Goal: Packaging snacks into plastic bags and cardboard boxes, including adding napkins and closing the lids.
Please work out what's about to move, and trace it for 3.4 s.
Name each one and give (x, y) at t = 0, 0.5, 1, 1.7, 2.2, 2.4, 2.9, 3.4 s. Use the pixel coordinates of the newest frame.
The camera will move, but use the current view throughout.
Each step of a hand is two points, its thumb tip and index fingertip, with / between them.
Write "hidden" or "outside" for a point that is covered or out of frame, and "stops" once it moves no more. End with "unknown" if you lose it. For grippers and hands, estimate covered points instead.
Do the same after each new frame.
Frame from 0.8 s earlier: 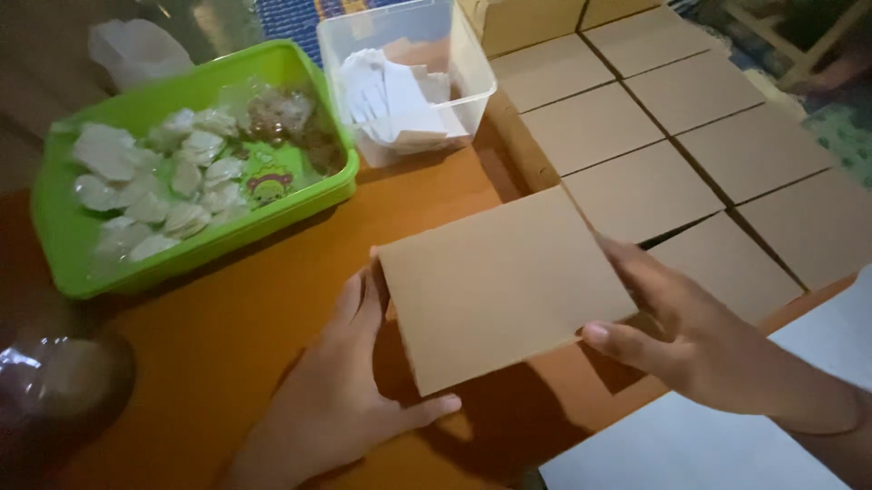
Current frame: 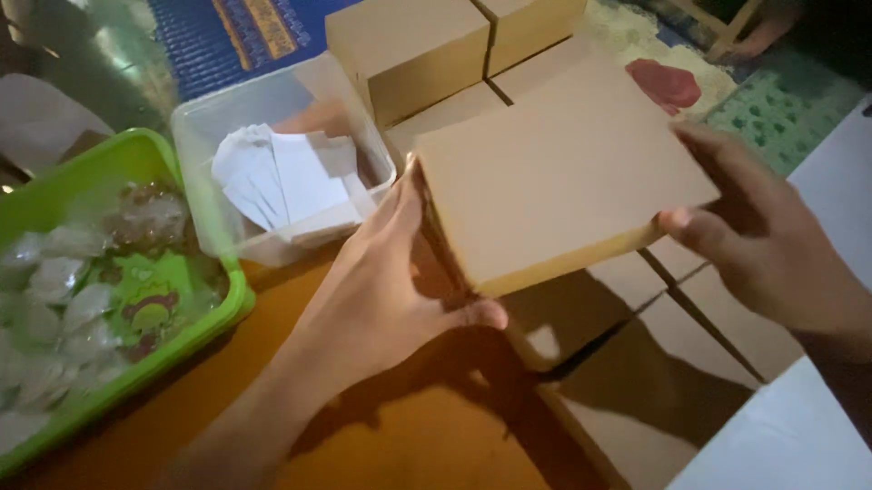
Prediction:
closed brown cardboard box: (561, 170) (589, 84) (591, 51) (582, 46) stops
left hand: (505, 319)/(430, 141) (545, 172)/(470, 66) (550, 136)/(499, 42) (541, 108)/(498, 43) (544, 112)/(499, 42) (540, 128)/(501, 55) (536, 199)/(495, 105) (461, 370)/(412, 242)
right hand: (659, 205)/(667, 128) (667, 95)/(666, 38) (660, 52)/(658, 18) (651, 32)/(643, 6) (654, 33)/(651, 3) (660, 32)/outside (633, 116)/(637, 65) (579, 291)/(581, 216)

